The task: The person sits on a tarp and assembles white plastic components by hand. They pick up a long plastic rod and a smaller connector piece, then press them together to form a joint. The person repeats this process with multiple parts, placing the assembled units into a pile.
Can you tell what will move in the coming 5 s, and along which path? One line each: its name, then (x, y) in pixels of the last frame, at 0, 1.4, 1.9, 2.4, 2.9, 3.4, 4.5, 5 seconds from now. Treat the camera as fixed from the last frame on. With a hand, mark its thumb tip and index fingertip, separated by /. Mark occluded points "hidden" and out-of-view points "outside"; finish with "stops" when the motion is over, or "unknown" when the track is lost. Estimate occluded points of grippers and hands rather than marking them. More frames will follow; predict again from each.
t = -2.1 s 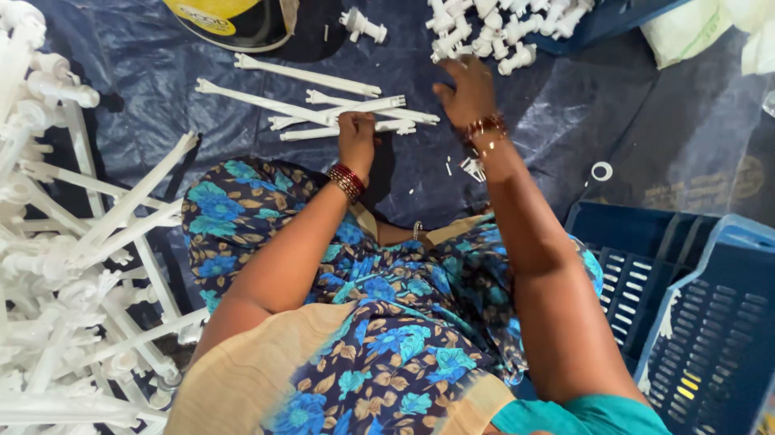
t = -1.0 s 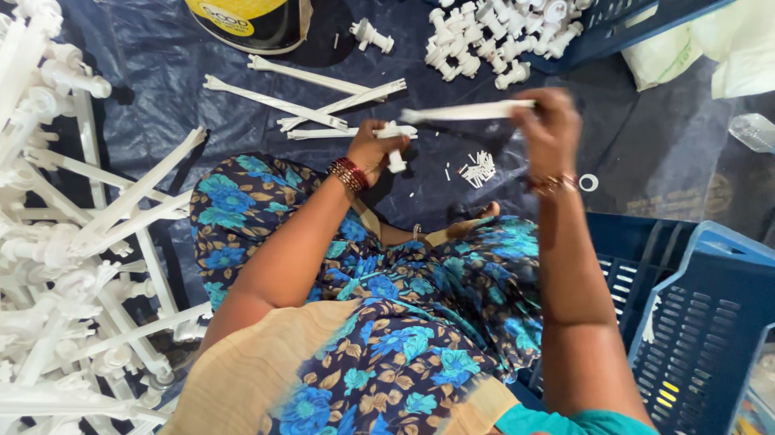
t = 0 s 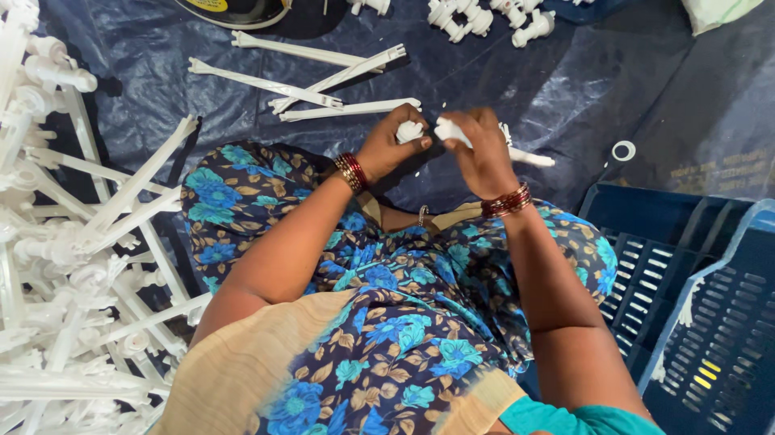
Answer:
long white plastic rod: (496, 146) (487, 163) (498, 157) (501, 136) (479, 75) (508, 79) (499, 77) (492, 164)
white plastic connector: (411, 132) (420, 134) (421, 139) (420, 134) (399, 131) (411, 138) (416, 138) (426, 142)
left hand: (430, 144)/(424, 130) (431, 138)/(431, 123) (433, 144)/(429, 130) (420, 128)/(420, 123) (388, 108)/(394, 112) (404, 122)/(409, 123) (411, 135)/(418, 136) (417, 128)/(416, 129)
right hand: (449, 139)/(447, 113) (443, 140)/(439, 124) (444, 143)/(442, 127) (456, 136)/(462, 109) (459, 155)/(468, 153) (422, 139)/(428, 139) (425, 139)/(425, 144) (414, 150)/(425, 125)

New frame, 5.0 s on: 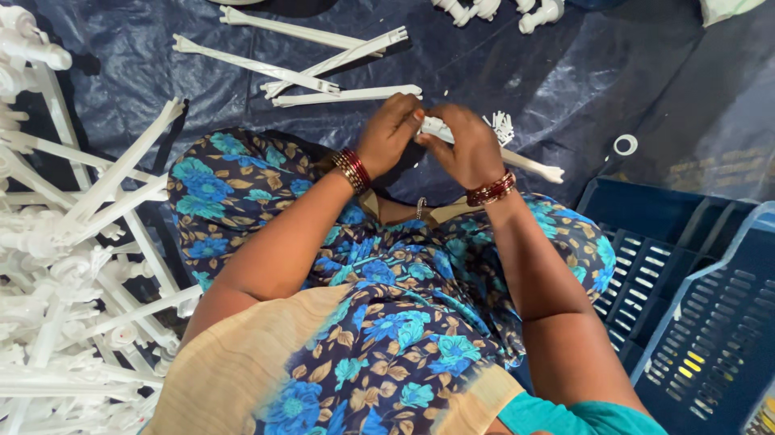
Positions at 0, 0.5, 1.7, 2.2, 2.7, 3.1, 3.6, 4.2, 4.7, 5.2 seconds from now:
long white plastic rod: (496, 152) (484, 162) (499, 151) (505, 156) (476, 98) (104, 247) hidden hidden hidden hidden
long white plastic rod: (337, 62) (337, 62) (337, 62) (337, 62) (337, 62) (337, 62) (287, 10) (435, 24) (574, 58) (515, 140)
white plastic connector: (427, 126) (417, 126) (424, 134) (425, 140) (399, 85) (29, 357) hidden hidden hidden hidden
white plastic connector: outside outside outside outside outside outside outside (381, 101) (397, 103) (413, 116)
left hand: (419, 112)/(418, 112) (435, 134)/(421, 117) (428, 151)/(431, 115) (428, 154)/(432, 122) (389, 87)/(376, 65) (377, 88)/(376, 87) (335, 73)/(337, 77) (390, 79)/(392, 81) (410, 109)/(404, 78) (428, 123)/(428, 105)
right hand: (416, 136)/(428, 109) (425, 139)/(430, 122) (435, 151)/(442, 121) (437, 154)/(450, 140) (493, 109)/(510, 101) (413, 82)/(408, 43) outside (431, 114)/(431, 90) (548, 119)/(581, 79) (469, 128)/(464, 91)

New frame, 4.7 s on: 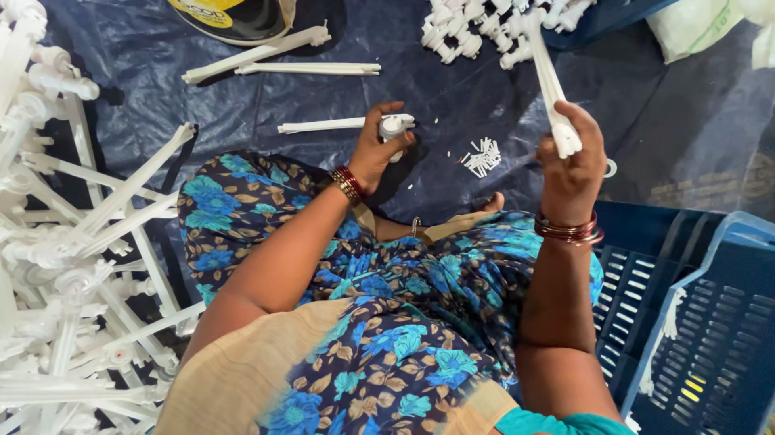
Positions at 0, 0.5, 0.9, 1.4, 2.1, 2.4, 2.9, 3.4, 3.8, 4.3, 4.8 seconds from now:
long white plastic rod: (551, 87) (505, 162) (484, 163) (480, 163) (478, 161) (483, 163) (496, 161) (500, 154) (449, 85) (455, 74) (481, 79)
white plastic connector: (395, 130) (410, 141) (409, 147) (410, 146) (412, 148) (414, 152) (418, 158) (420, 154) (389, 140) (391, 144) (394, 146)
left hand: (407, 136)/(401, 109) (424, 148)/(424, 132) (427, 157)/(426, 136) (427, 154)/(422, 134) (427, 155)/(424, 140) (427, 160)/(424, 143) (426, 167)/(422, 152) (427, 158)/(424, 152) (381, 124)/(384, 125) (382, 126)/(389, 128) (392, 133)/(398, 134)
right hand: (531, 140)/(558, 104) (461, 151)/(456, 119) (436, 155)/(434, 138) (436, 154)/(431, 139) (435, 154)/(430, 142) (436, 158)/(430, 143) (437, 160)/(431, 149) (437, 158)/(430, 144) (529, 129)/(529, 126) (469, 131)/(466, 128) (405, 142)/(408, 140)

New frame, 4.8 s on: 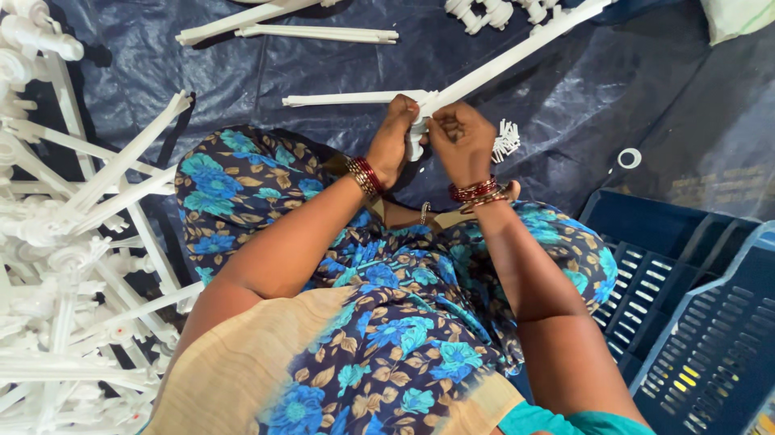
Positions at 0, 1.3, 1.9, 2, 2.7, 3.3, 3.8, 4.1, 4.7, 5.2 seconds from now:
long white plastic rod: (516, 56) (499, 118) (497, 154) (496, 153) (507, 147) (511, 150) (479, 52) hidden hidden hidden
long white plastic rod: (254, 16) (254, 16) (254, 16) (254, 16) (254, 16) (254, 16) (254, 16) (254, 16) (325, 43) (320, 53)
long white plastic rod: (317, 33) (317, 33) (317, 33) (317, 33) (317, 33) (317, 33) (317, 33) (317, 33) (345, 63) (363, 72)
white plastic connector: (418, 124) (423, 115) (423, 124) (424, 127) (428, 131) (428, 134) (397, 28) hidden hidden hidden
small white plastic pin: (431, 118) (425, 127) (429, 134) (430, 136) (435, 139) hidden hidden hidden hidden hidden
left hand: (415, 109)/(420, 111) (424, 114)/(422, 111) (445, 149)/(431, 112) (443, 153)/(432, 112) (431, 152)/(432, 122) (432, 145)/(433, 122) (377, 83)/(372, 76) (383, 88)/(375, 80) (350, 67)/(336, 61) (348, 77)/(338, 72)
right hand: (429, 121)/(432, 118) (435, 137)/(455, 111) (431, 141)/(439, 118) (434, 146)/(436, 115) (442, 150)/(442, 124) (441, 144)/(449, 129) (511, 90)/(515, 83) (355, 30)/(338, 15) (378, 66)/(379, 38) (378, 32)/(369, 30)

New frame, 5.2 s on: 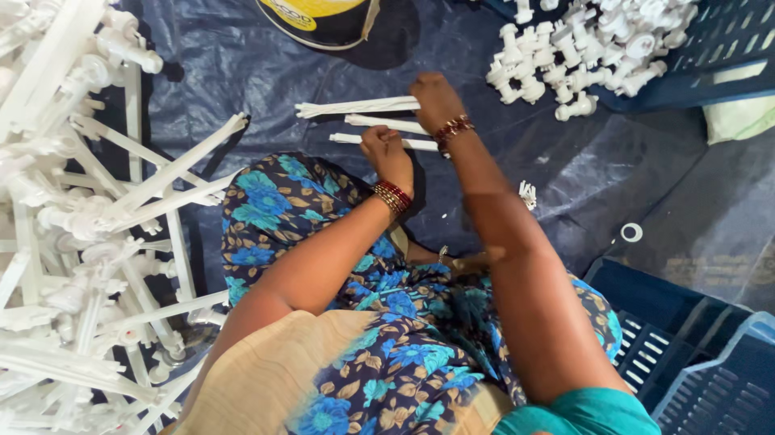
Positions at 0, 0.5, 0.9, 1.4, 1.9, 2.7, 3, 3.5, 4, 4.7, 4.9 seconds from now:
long white plastic rod: (367, 106) (381, 109) (447, 56) (495, 60) (578, 144) (565, 195) (560, 197) (552, 196) (548, 197) (538, 183) (517, 119)
white plastic connector: hidden hidden (513, 72) (457, 130) (449, 165) (464, 179) (463, 181) (462, 183) (462, 184) (454, 177) (441, 169)
left hand: (394, 132)/(385, 127) (408, 135)/(398, 128) (412, 137)/(403, 130) (423, 134)/(427, 139) (444, 150)/(459, 149) (481, 193)/(479, 174) (481, 192)/(480, 172) (482, 193)/(482, 173) (482, 191)/(481, 175) (469, 174)/(467, 171) (438, 151)/(443, 152)
right hand: (423, 98)/(415, 95) (422, 104)/(416, 102) (485, 89)/(485, 80) (462, 132)/(464, 122) (526, 201)/(518, 193) (521, 185)/(507, 179) (520, 187)/(505, 181) (514, 187)/(499, 180) (515, 188)/(498, 179) (494, 183)/(491, 178) (496, 189)/(493, 179)

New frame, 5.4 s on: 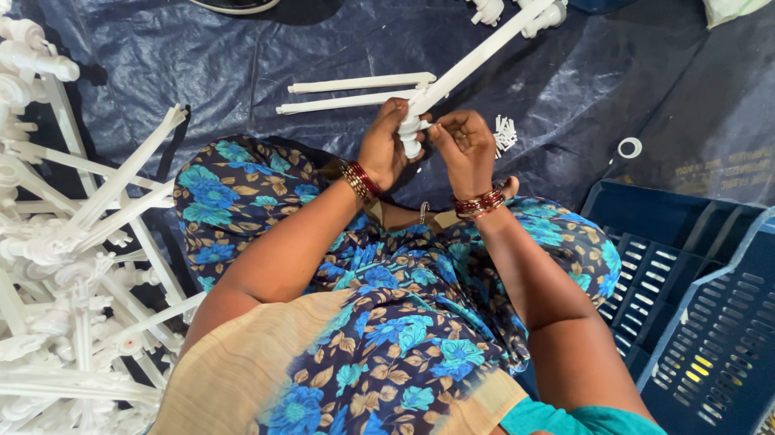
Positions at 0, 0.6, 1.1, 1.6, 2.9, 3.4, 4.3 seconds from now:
long white plastic rod: (487, 51) (517, 58) (508, 62) (489, 134) (490, 161) (365, 114) hidden
long white plastic rod: (361, 82) (361, 82) (361, 82) (361, 82) (361, 82) (361, 82) outside
white plastic connector: (412, 128) (416, 131) (416, 123) (415, 127) (416, 134) (238, 108) hidden
small white plastic pin: (431, 126) (427, 125) (426, 126) (419, 140) hidden hidden hidden
left hand: (403, 105)/(410, 108) (412, 116)/(418, 113) (419, 120)/(424, 110) (419, 126)/(418, 125) (426, 152)/(419, 123) (399, 107)/(401, 115) (405, 107)/(397, 103)
right hand: (434, 129)/(440, 124) (427, 130)/(433, 124) (432, 130)/(431, 134) (420, 151)/(437, 119) (423, 143)/(433, 133) (433, 106)/(426, 70) (480, 23)/(482, 3)

